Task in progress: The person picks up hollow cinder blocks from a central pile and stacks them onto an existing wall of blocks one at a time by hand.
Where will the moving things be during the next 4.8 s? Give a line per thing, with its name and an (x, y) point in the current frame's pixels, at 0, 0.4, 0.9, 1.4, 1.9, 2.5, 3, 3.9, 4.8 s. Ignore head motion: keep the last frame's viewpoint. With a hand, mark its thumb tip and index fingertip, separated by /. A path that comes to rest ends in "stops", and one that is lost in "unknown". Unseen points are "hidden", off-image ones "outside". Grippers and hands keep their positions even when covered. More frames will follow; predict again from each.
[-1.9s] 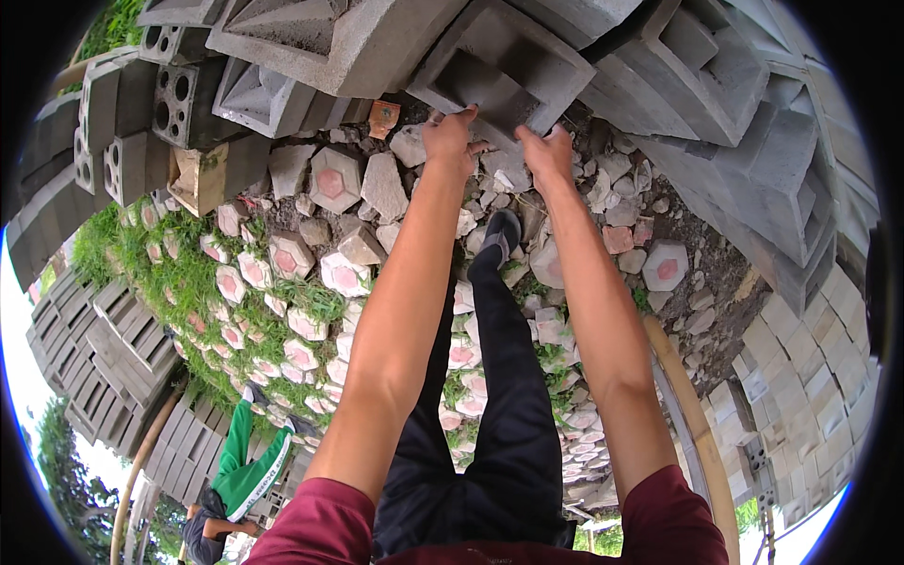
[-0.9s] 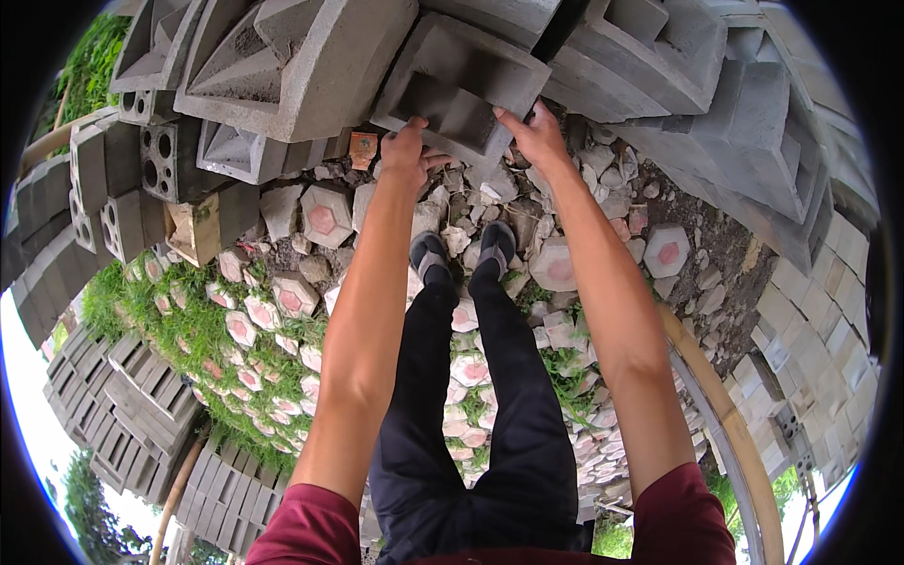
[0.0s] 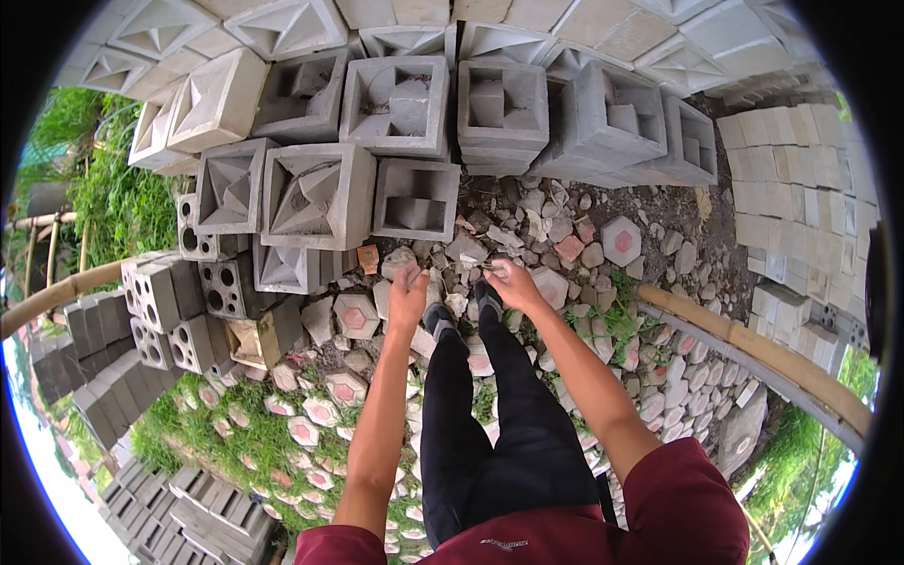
left hand: (426, 271)/(418, 262) (470, 328)/(466, 306) (546, 367)/(545, 351) (599, 510)/(604, 497) (645, 546)/(650, 536) (693, 527)/(695, 519) (685, 540)/(686, 534) (706, 544)/(705, 541) (710, 542)/(709, 539)
right hand: (486, 273)/(495, 263) (540, 348)/(548, 333) (567, 421)/(572, 409) (583, 542)/(589, 535) outside/(612, 561) (664, 562)/(661, 557) (670, 560)/(667, 557) (691, 554)/(689, 552) (697, 553)/(695, 552)

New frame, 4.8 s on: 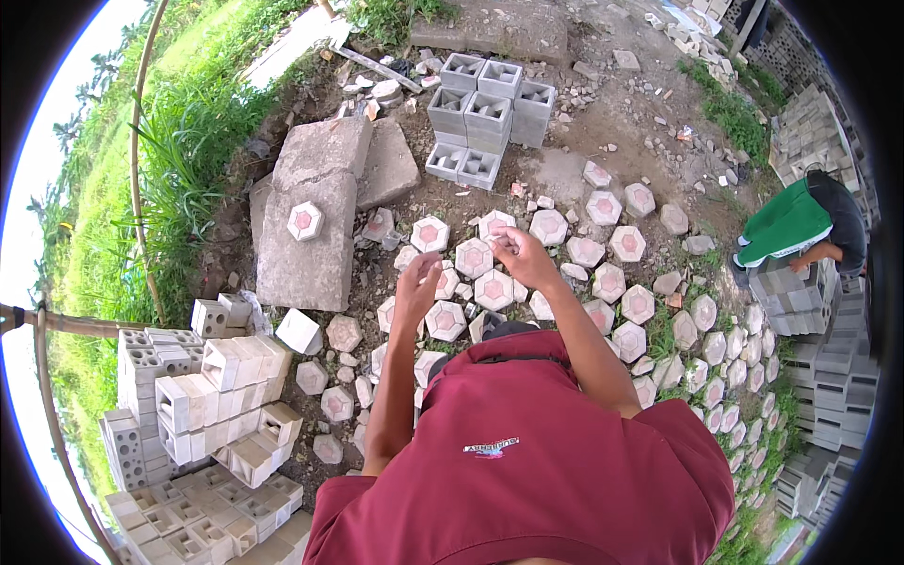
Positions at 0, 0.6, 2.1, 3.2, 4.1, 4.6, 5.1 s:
light gray square hollow cinder block: (499, 78) (499, 78) (499, 78) (508, 64) (471, 83) (421, 152) (426, 238)
left hand: (437, 262)/(436, 253) (464, 143)/(464, 144) (506, 80)/(502, 90) (512, 81)/(497, 84) (494, 101)/(483, 116) (454, 166)/(446, 193) (462, 235)/(474, 270)
right hand: (494, 246)/(497, 232) (520, 137)/(523, 136) (526, 60)/(528, 59) (525, 61)/(522, 60) (479, 65)/(460, 77) (423, 121)/(406, 139) (405, 203)/(394, 229)

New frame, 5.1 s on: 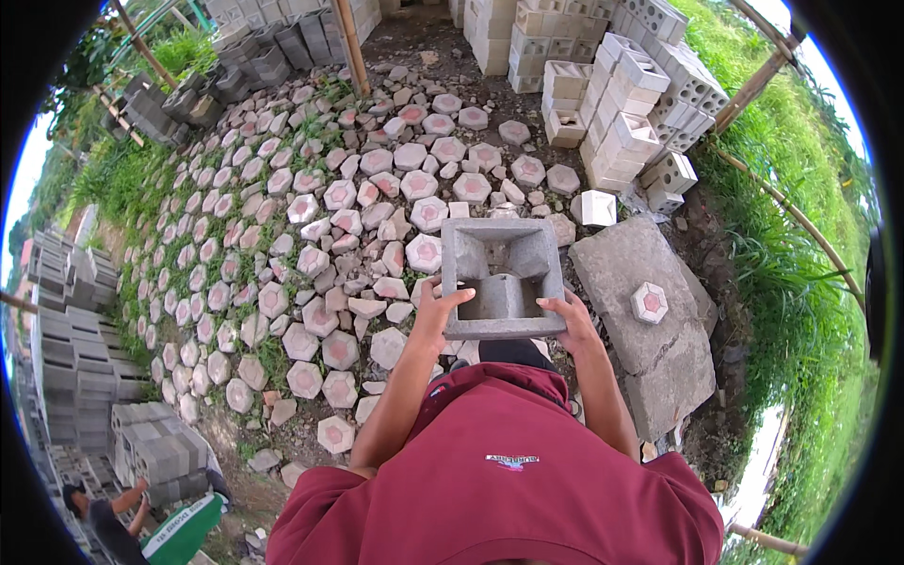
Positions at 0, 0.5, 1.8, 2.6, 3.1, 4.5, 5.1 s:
light gray square hollow cinder block: (503, 277) (427, 168) (252, 109) (227, 82) (208, 82) (232, 61) (242, 60)
left hand: (468, 293)/(446, 279) (408, 198)/(385, 195) (238, 129)/(232, 138) (214, 96)/(210, 103) (195, 94)/(194, 98) (220, 67)/(221, 73) (231, 66)/(232, 69)
right hand: (543, 301)/(542, 283) (470, 157)/(464, 165) (277, 96)/(276, 99) (239, 72)/(246, 75) (220, 77)/(224, 78) (240, 54)/(246, 58) (250, 56)/(254, 58)

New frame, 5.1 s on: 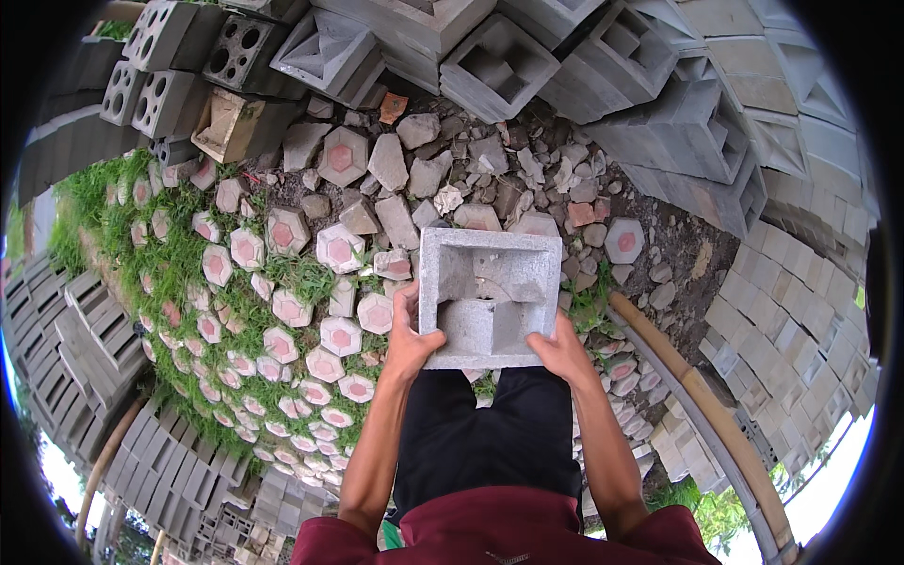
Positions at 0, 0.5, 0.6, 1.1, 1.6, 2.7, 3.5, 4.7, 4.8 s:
light gray square hollow cinder block: (489, 298) (516, 105) (515, 87) (510, 62) (512, 62) (512, 62) hidden hidden hidden
left hand: (444, 334)/(425, 283) (482, 124)/(467, 135) (486, 102)/(479, 112) (479, 71)/(473, 77) (449, 125)/(435, 123) (370, 460)/(363, 451) (393, 541)/(394, 536) outside outside
right hand: (533, 335)/(534, 302) (534, 159)/(544, 141) (531, 136)/(543, 121) (521, 100)/(530, 93) (558, 116)/(557, 120) (294, 414)/(296, 405) (332, 546)/(332, 541) outside outside

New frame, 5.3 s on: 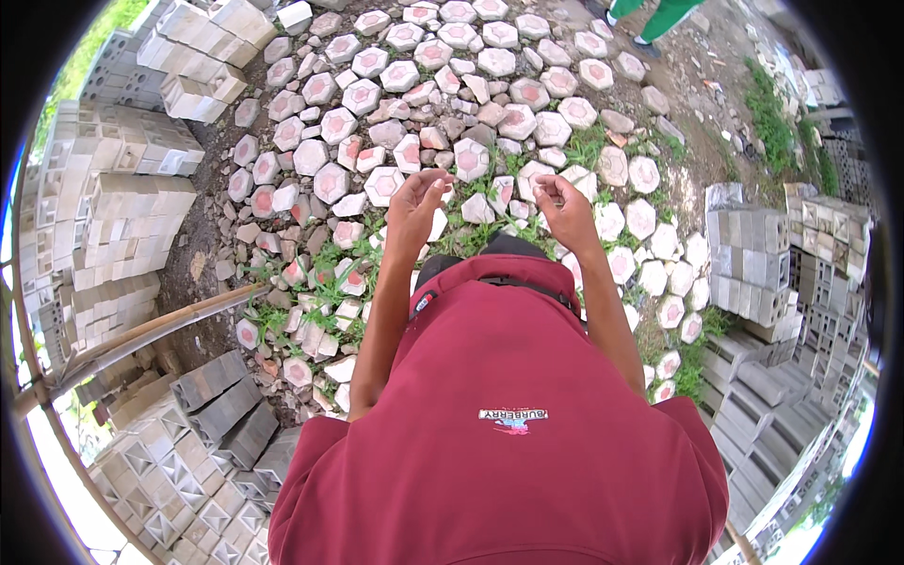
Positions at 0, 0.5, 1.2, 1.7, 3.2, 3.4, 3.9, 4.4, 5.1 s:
left hand: (439, 182)/(445, 174) (396, 73)/(402, 71) outside outside outside outside outside outside outside
right hand: (538, 189)/(539, 181) (463, 57)/(466, 55) outside outside outside outside outside outside outside

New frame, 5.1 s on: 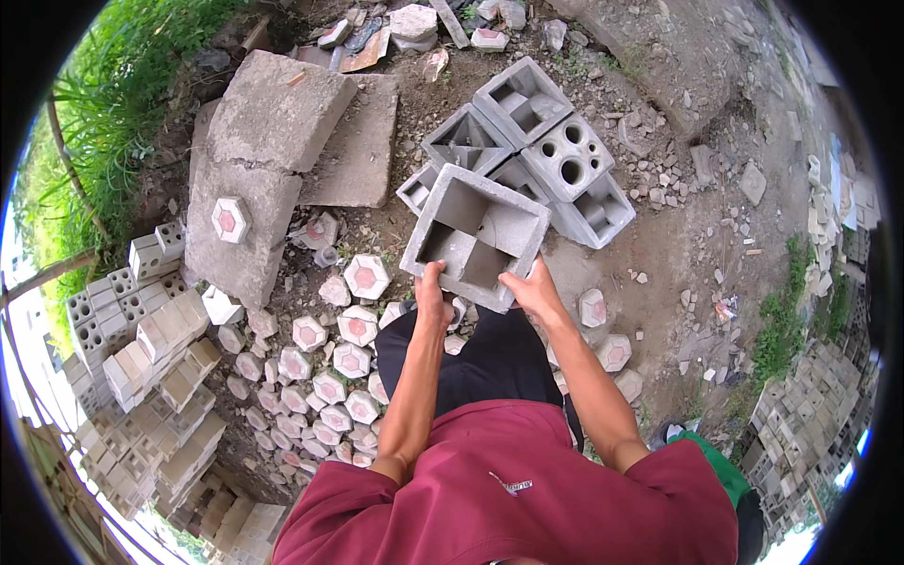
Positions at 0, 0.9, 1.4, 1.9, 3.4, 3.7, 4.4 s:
gray square hollow cinder block: (475, 237) (274, 486) (280, 539) (276, 552) outside outside outside
left hand: (440, 263)/(443, 262) (285, 508)/(287, 489) outside/(306, 545) outside/(309, 552) outside outside outside
right hand: (500, 275)/(515, 253) (228, 414)/(261, 432) (247, 497)/(266, 502) (246, 530)/(263, 528) outside outside outside

